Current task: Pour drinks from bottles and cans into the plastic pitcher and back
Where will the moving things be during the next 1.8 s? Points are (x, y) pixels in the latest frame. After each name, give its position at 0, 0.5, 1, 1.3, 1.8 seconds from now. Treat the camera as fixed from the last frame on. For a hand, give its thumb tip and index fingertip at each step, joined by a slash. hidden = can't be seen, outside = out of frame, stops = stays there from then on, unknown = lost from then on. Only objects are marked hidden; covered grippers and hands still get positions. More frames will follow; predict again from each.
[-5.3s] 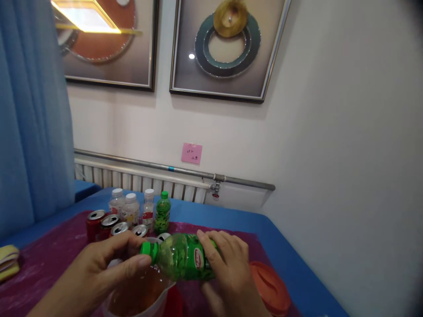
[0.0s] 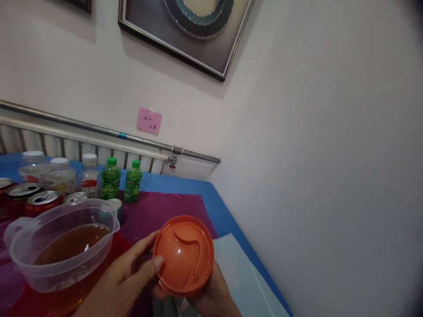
orange pitcher lid: (184, 255) (168, 217) (114, 189) (60, 203) (55, 224)
left hand: (163, 248)/(161, 229) (142, 221)/(150, 202) unknown
right hand: (190, 242)/(172, 244) (190, 211)/(164, 206) (119, 174)/(120, 174) (83, 198)/(70, 203) (63, 224)/(64, 233)

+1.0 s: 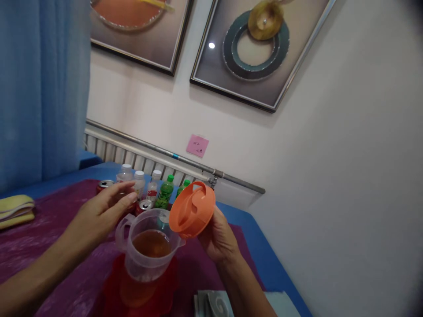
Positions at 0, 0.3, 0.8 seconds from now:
orange pitcher lid: (192, 210) (157, 212) (148, 227)
right hand: (198, 198)/(195, 197) (170, 212)/(163, 213) (153, 228)/(153, 236)

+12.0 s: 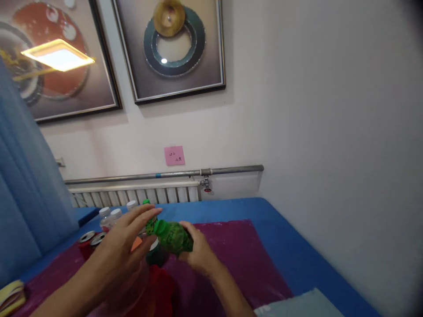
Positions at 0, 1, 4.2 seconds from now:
green plastic tea bottle: (172, 237) (181, 236) (134, 285)
green bottle cap: (150, 226) outside outside
orange pitcher lid: (135, 244) (135, 244) (61, 255)
clear plastic pitcher: (129, 282) (129, 282) (47, 288)
left hand: (153, 234)/(159, 215) outside (30, 261)/(26, 263)
right hand: (172, 256)/(174, 225) (181, 254)/(180, 227) outside/(134, 270)

